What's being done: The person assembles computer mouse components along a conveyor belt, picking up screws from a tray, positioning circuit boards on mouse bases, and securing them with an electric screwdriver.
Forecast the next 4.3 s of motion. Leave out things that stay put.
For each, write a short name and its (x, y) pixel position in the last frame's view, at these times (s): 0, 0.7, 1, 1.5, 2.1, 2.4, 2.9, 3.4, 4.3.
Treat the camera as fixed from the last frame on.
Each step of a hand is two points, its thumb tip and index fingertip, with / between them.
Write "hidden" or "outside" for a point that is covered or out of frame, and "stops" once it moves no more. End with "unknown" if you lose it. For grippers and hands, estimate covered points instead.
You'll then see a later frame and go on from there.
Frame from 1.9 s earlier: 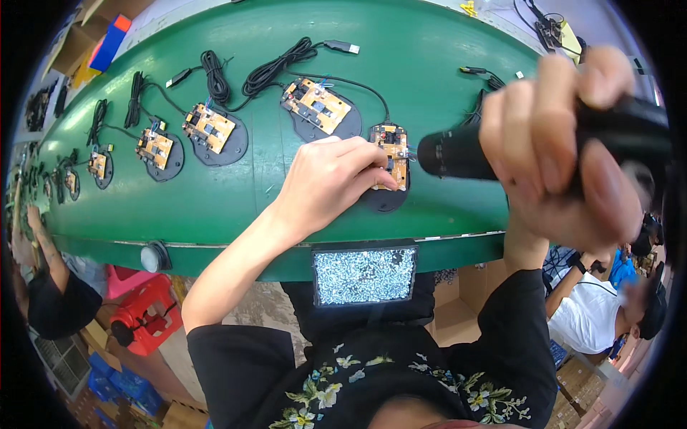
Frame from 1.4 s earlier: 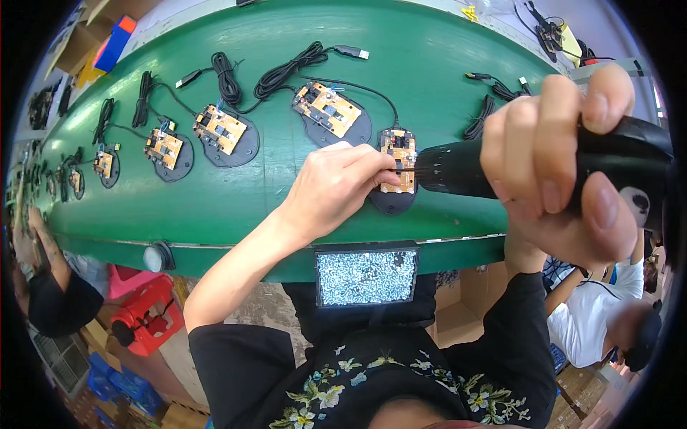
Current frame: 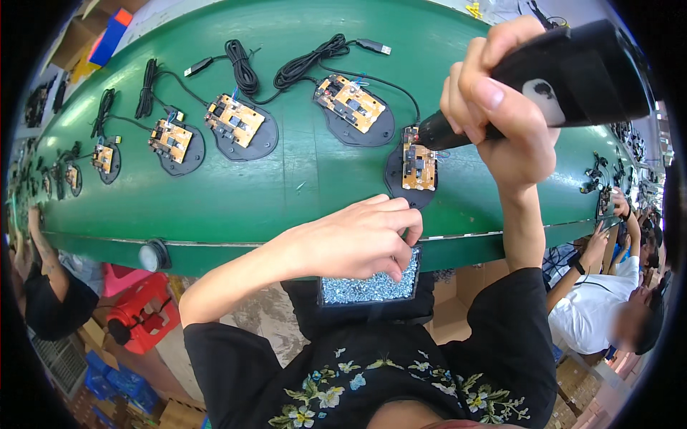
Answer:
black electric screwdriver: (537, 88) (582, 213) (584, 208) (581, 205) (540, 198) (509, 206) (410, 210) (252, 198) (159, 285)
left hand: (390, 280)/(395, 270) (393, 187)/(394, 176) (392, 193)/(391, 179) (377, 190)/(377, 177) (357, 188)/(356, 177) (344, 191)/(344, 177) (318, 191)/(317, 180) (302, 191)/(301, 178) (269, 199)/(268, 189)

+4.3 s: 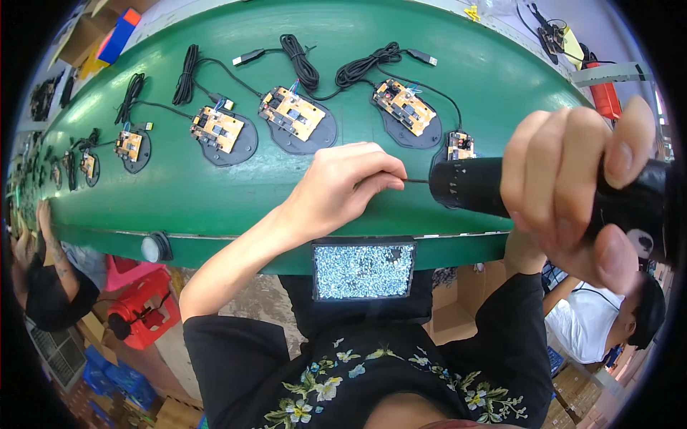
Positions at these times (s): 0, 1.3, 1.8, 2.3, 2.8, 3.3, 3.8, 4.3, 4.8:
black electric screwdriver: (558, 195) (484, 64) (387, 55) (378, 141) (302, 130) (232, 162) (196, 155) (188, 140) (222, 85)
wired mouse base with circuit board: (407, 113) (370, 165) (367, 164) (365, 164) (362, 164) (354, 167) (338, 161) stops
wired mouse base with circuit board: (297, 119) (297, 119) (297, 119) (297, 119) (297, 119) (297, 119) (297, 119) (294, 115) (292, 142)
left hand: (391, 183)/(399, 173) (350, 179)/(338, 165) (329, 174)/(321, 165) (328, 182)/(318, 168) (319, 181)/(310, 163) (301, 183)/(289, 168) (289, 186)/(274, 171) (254, 157)/(234, 144) (251, 160)/(237, 153)
right hand: (599, 269)/(627, 156) (457, 41)/outside (341, 70)/(347, 33) (475, 231)/(444, 18) (358, 235)/(329, 9) (259, 277)/(210, 66) (202, 242)/(168, 66) (173, 161)/(178, 64) (209, 90)/(214, 53)

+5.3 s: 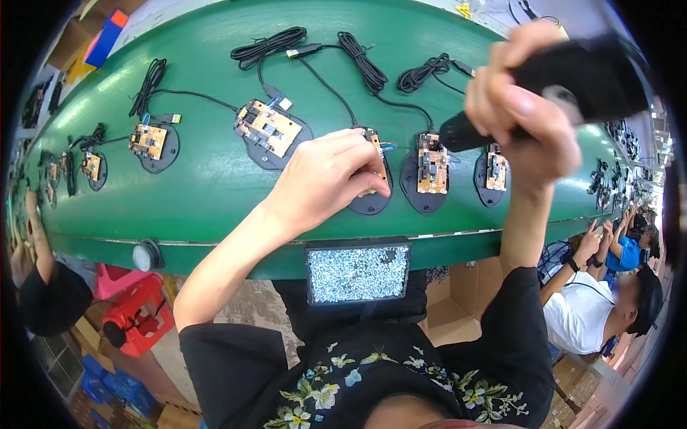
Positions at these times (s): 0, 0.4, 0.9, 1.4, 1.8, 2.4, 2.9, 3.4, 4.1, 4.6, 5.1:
black electric screwdriver: (542, 94) (548, 188) (505, 193) (496, 142) (444, 69) (484, 82) (360, 192) (233, 198) (210, 71) (207, 44) (87, 221)
wired mouse base with circuit board: (368, 172) (369, 170) (362, 168) (329, 158) stops
left hand: (377, 183)/(371, 172) (385, 182)/(378, 173) (360, 191)/(349, 177) (359, 211)/(355, 151) (329, 270)/(345, 249) (336, 248)/(337, 239) (311, 194)/(310, 179) (288, 198)/(291, 182) (262, 276)/(270, 262) (261, 242)/(256, 230) (237, 198)/(228, 186)
right hand: (528, 98)/(510, 45) (580, 263)/(612, 148) (553, 273)/(586, 126) (544, 187)/(536, 66) (435, 60)/(399, 4) (586, 85)/outside (488, 369)/(522, 16) (271, 333)/(224, 114) (209, 70)/(199, 17) (204, 38)/(192, 0) unknown

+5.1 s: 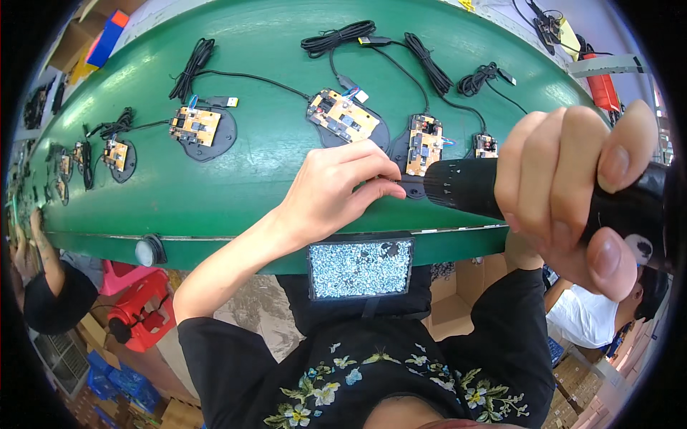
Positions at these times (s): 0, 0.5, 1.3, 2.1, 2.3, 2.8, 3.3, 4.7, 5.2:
black electric screwdriver: (556, 198) (507, 209) (485, 121) (374, 80) (384, 185) (406, 153) (390, 64) (102, 214) (88, 212)
wired mouse base with circuit board: (348, 121) (348, 121) (363, 183) (364, 180) (367, 179) (376, 178) (367, 174) stops
left hand: (397, 189)/(390, 176) (378, 197)/(374, 184) (351, 196)/(344, 186) (325, 188)/(315, 175) (323, 186)/(317, 172) (334, 183)/(328, 168) (321, 270)/(327, 240) (257, 207)/(243, 186) (238, 196)/(227, 184)
right hand: (588, 277)/(628, 170) (502, 312)/(553, 176) (559, 164)/(519, 28) (364, 114)/(328, 19) (480, 305)/(489, 60) (489, 285)/(463, 36) (393, 82)/outside (117, 311)/(56, 178) (91, 311)/(34, 180)

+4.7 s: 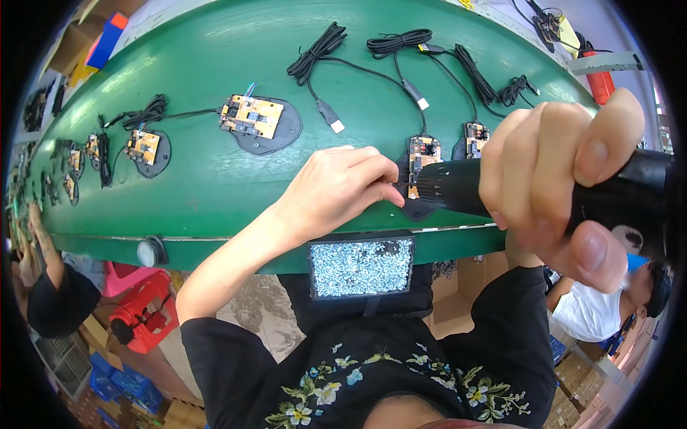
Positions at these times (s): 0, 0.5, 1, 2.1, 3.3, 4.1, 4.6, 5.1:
black electric screwdriver: (553, 195) (532, 191) (505, 184) (348, 188) (601, 172) (603, 186) (577, 209) (460, 281)
small silver screw: hidden hidden hidden (290, 186) (408, 163) (493, 174) (392, 204) (251, 245)
left hand: (396, 200)/(383, 180) (369, 190)/(366, 176) (355, 192)/(354, 177) (335, 198)/(315, 185) (377, 242)/(384, 236) (415, 255)/(419, 253) (301, 313)/(305, 312) (217, 254)/(224, 245)
right hand: (568, 271)/(600, 162) (569, 284)/(607, 151) (564, 286)/(605, 136) (410, 342)/(406, 107) unknown

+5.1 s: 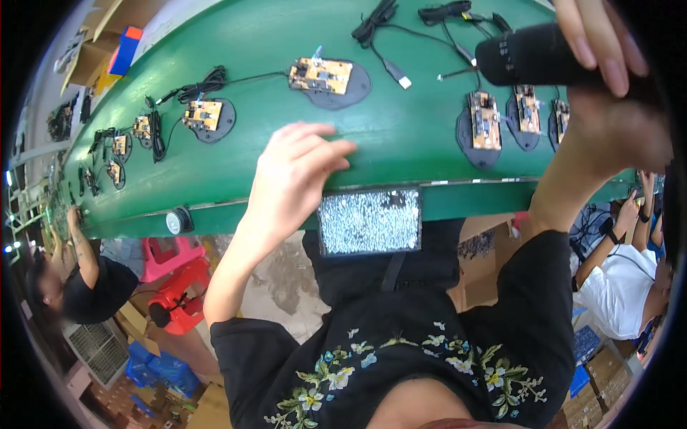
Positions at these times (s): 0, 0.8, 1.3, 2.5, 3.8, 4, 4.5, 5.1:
black electric screwdriver: (564, 56) hidden outside outside (149, 60) (140, 70) (146, 39) (140, 50)
wired mouse base with circuit board: (328, 82) (370, 117) (354, 115) (349, 111) (315, 108) (312, 109) (289, 106) (289, 106)
small silver screw: (440, 78) (335, 19) hidden hidden hidden hidden hidden hidden
left hand: (337, 160)/(351, 144) (302, 129)/(339, 124) (270, 75)/(268, 65) (279, 100)/(272, 92) (254, 120)/(242, 109) (254, 127)/(241, 111) (229, 194)/(237, 177) (213, 195)/(213, 183)

